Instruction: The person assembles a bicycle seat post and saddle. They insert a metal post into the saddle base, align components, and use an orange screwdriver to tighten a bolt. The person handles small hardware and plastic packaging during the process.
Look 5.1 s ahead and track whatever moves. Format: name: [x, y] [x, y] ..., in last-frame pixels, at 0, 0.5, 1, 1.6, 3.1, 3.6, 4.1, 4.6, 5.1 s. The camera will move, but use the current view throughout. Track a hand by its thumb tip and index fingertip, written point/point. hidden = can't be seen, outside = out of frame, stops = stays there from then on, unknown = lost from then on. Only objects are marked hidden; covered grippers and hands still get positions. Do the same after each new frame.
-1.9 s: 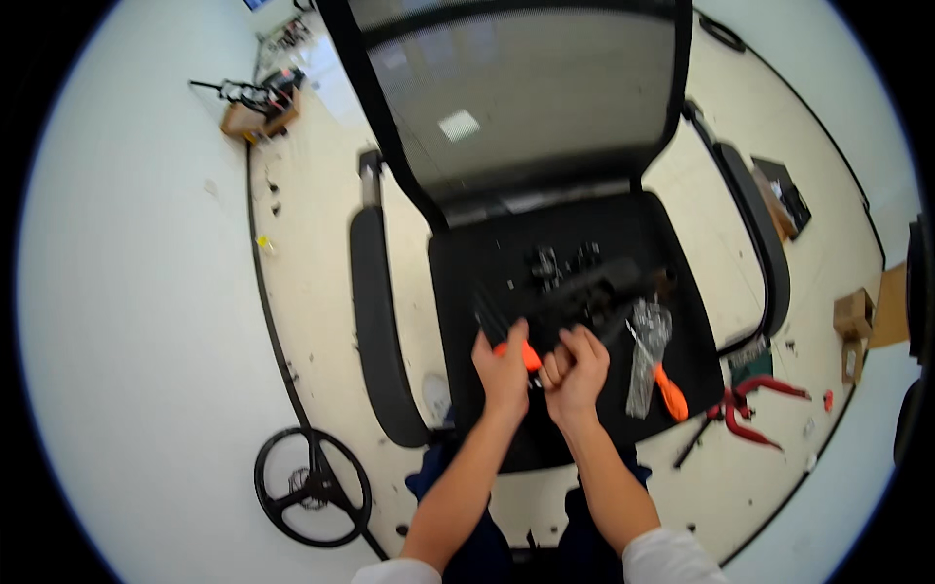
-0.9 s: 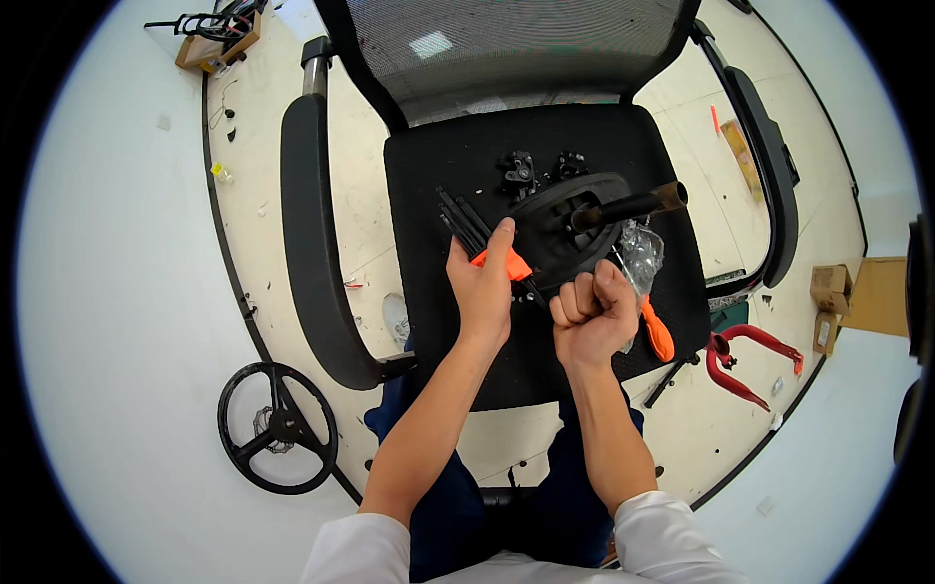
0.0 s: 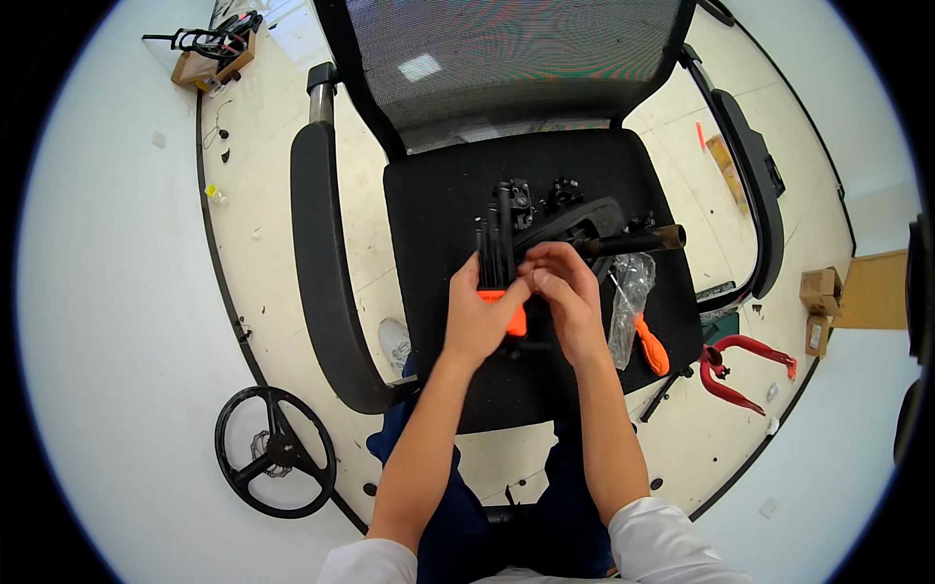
hex key set in orange holder: [501, 299] [534, 304] [544, 275] [512, 258] [520, 292] [530, 271] [509, 284] [516, 286] [530, 285]
left hand: [531, 280]/[523, 264] [508, 291]/[535, 281] [530, 284]/[518, 315] [501, 276]/[519, 273] [473, 254]/[457, 220] [495, 258]/[460, 222] [475, 254]/[479, 251] [493, 281]/[471, 247] [510, 287]/[482, 241]
right hand: [539, 271]/[531, 256] [597, 249]/[571, 245] [616, 245]/[605, 228] [544, 262]/[535, 255] [502, 307]/[506, 284] [512, 275]/[511, 270] [536, 269]/[498, 276] [521, 282]/[503, 287] [529, 283]/[517, 291]

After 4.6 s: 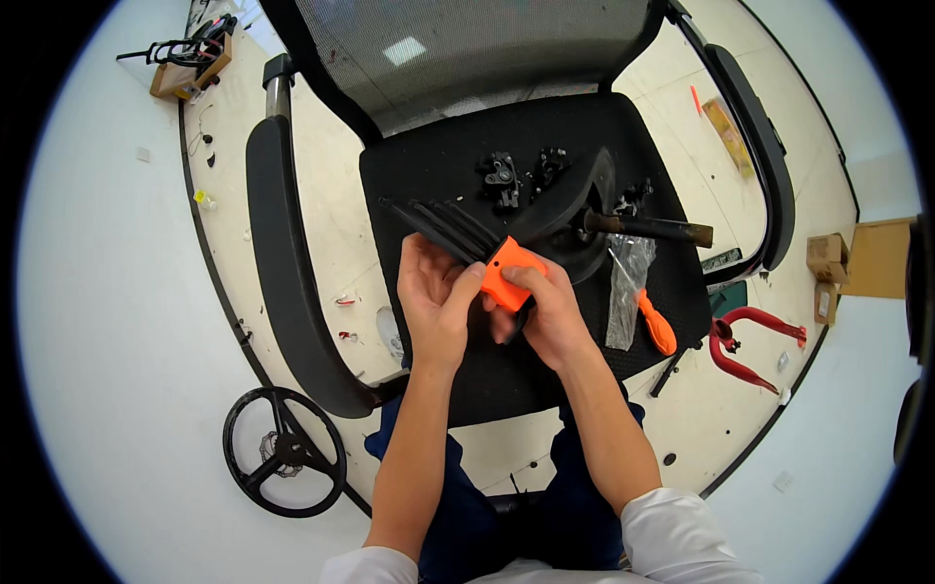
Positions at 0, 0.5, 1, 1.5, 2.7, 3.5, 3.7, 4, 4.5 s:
hex key set in orange holder: [503, 269] [518, 265] [520, 274] [519, 273] [515, 280] [512, 251] [511, 254] [496, 248] [453, 254]
left hand: [477, 265]/[450, 229] [496, 270]/[461, 222] [495, 276]/[459, 229] [496, 275]/[458, 227] [495, 291]/[443, 243] [488, 256]/[476, 240] [485, 256]/[484, 244] [477, 239]/[475, 237] [452, 253]/[433, 234]
right hand: [507, 264]/[489, 271] [517, 264]/[505, 274] [510, 272]/[500, 273] [508, 273]/[495, 275] [506, 291]/[497, 285] [513, 265]/[520, 244] [509, 266]/[518, 240] [497, 271]/[504, 234] [493, 261]/[492, 242]

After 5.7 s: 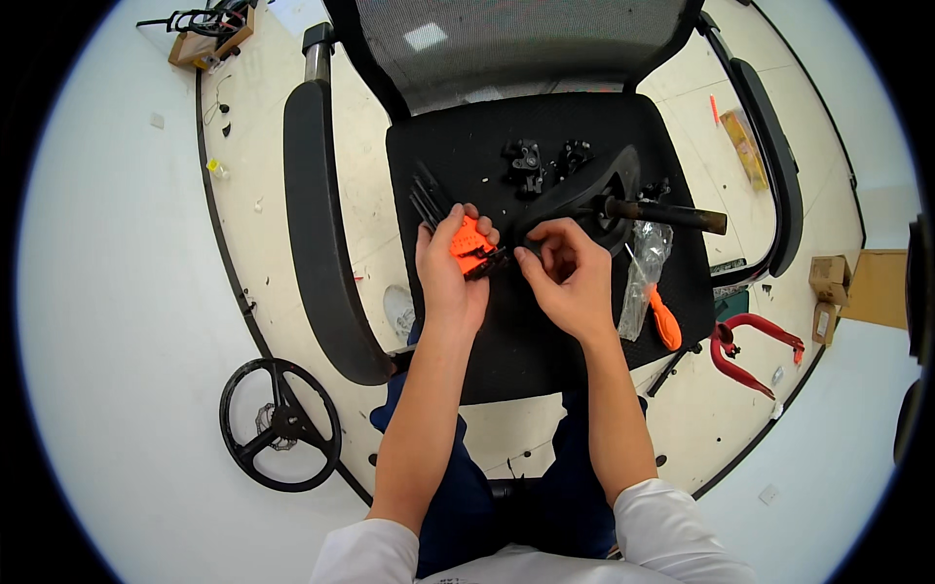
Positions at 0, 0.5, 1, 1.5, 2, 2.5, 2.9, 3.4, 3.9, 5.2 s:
hex key set in orange holder: [463, 239] [457, 245] [437, 234] [457, 230] [512, 227] stops
thin black hex key: hidden [490, 265] [461, 289] [625, 264] [637, 249] [589, 247] [665, 255] [653, 245] [645, 263] [648, 266]
black bicycle saddle with metal post: [592, 201] [592, 201] [592, 201] [592, 201] [588, 205] [577, 199] [568, 204] [568, 176] [569, 176] [581, 244]
left hand: [457, 207]/[452, 213] [426, 221]/[467, 216] [402, 207]/[411, 212] [429, 199]/[433, 201] [532, 232]/[525, 202] [542, 222]/[528, 202] [528, 203]/[516, 205] [523, 236]/[556, 253] [558, 241]/[525, 218] [574, 310]/[564, 295]
right hand: [520, 255]/[531, 251] [493, 279]/[501, 256] [472, 314]/[489, 307] [627, 297]/[644, 297] [638, 259]/[634, 252] [598, 248]/[587, 233] [711, 242]/[689, 231] [695, 222]/[666, 219] [684, 229]/[670, 250] [687, 230]/[675, 252]

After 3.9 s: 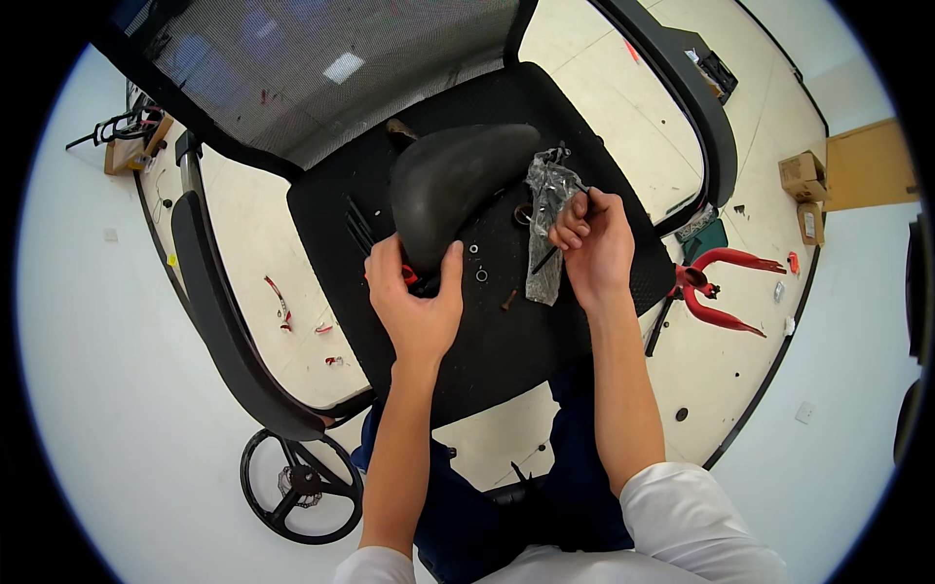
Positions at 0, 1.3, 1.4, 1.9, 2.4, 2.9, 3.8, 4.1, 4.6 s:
thin black hex key: [561, 241] [566, 243] [566, 244] [570, 239] [605, 185] [611, 187] hidden hidden [578, 211]
black bicycle saddle with metal post: [446, 182] [488, 244] [489, 243] [485, 244] [502, 238] [510, 241] [501, 243] [500, 242] [443, 231]
left hand: [456, 252]/[417, 240] [503, 313]/[485, 301] [500, 317]/[487, 298] [469, 312]/[464, 271] [475, 322]/[456, 318] [485, 324]/[466, 316] [484, 315]/[462, 313] [488, 318]/[467, 309] [420, 294]/[423, 246]
right hand: [595, 190]/[585, 218] [599, 190]/[592, 218] [598, 190]/[590, 219] [602, 189]/[593, 214] [591, 190]/[578, 178] [585, 188]/[577, 177] [568, 184]/[558, 186] [568, 184]/[560, 187] [586, 178]/[572, 219]

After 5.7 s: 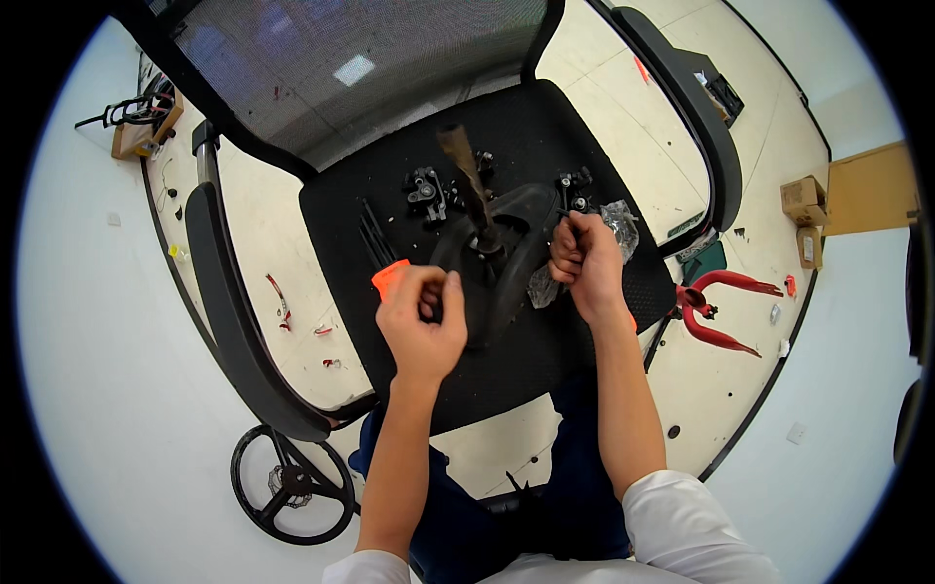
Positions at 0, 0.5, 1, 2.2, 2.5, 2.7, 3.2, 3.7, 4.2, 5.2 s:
thin black hex key: [567, 223] hidden hidden hidden hidden hidden [559, 233] [562, 232] [707, 97] hidden
black bicycle saddle with metal post: [497, 255] [500, 253] [501, 253] [495, 243] [500, 246] [494, 244] [515, 246] [515, 251] [520, 256] [504, 234]
left hand: [452, 278]/[445, 283] [476, 264]/[470, 255] [475, 259]/[471, 251] [470, 252]/[467, 241] [467, 246]/[469, 247] [461, 253]/[464, 251] [488, 260]/[487, 253] [488, 254]/[484, 255] [493, 256]/[480, 252] [473, 244]/[467, 246]
right hand: [575, 211]/[579, 247] [554, 215]/[562, 249] [550, 212]/[560, 248] [536, 225]/[555, 258] [536, 219]/[555, 248] [522, 223]/[542, 251] [518, 227]/[553, 247] [523, 227]/[552, 244] [534, 227]/[544, 238] unknown

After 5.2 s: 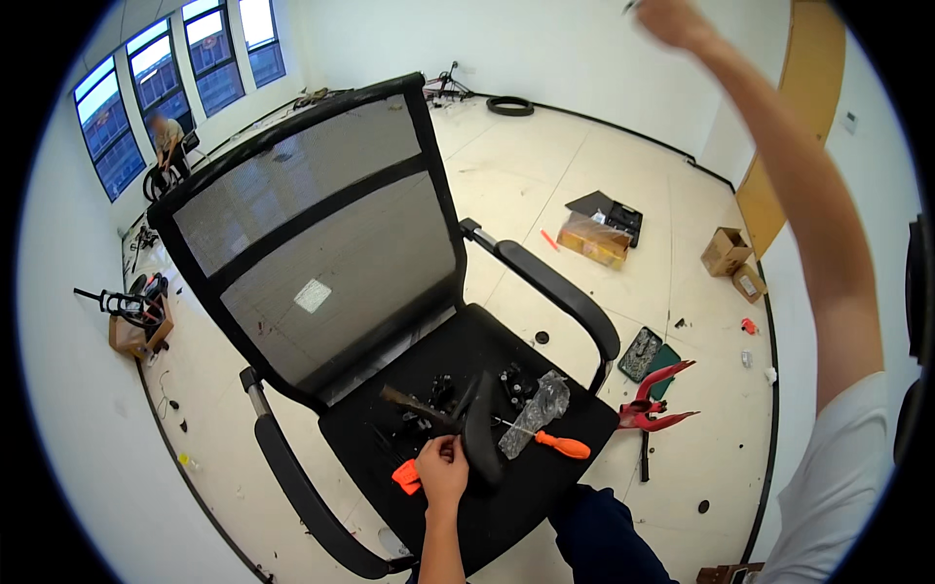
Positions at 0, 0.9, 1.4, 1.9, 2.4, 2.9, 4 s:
thin black hex key: [630, 7] hidden hidden [482, 425] [497, 423] hidden hidden
black bicycle saddle with metal post: [476, 425] [484, 423] [455, 428] [453, 428] [462, 427] [465, 421] [478, 438]
left hand: [457, 437]/[454, 440] [462, 432]/[462, 430] [435, 440]/[449, 448] [450, 443]/[447, 446] [489, 458]/[477, 457] [453, 449]/[426, 436] [464, 462]/[451, 442]
right hand: [658, 24]/[657, 9] [486, 408]/[497, 418] [464, 418]/[474, 425] [483, 412]/[479, 432] [471, 425]/[486, 429] [495, 413]/[491, 416] [497, 435]/[482, 420]

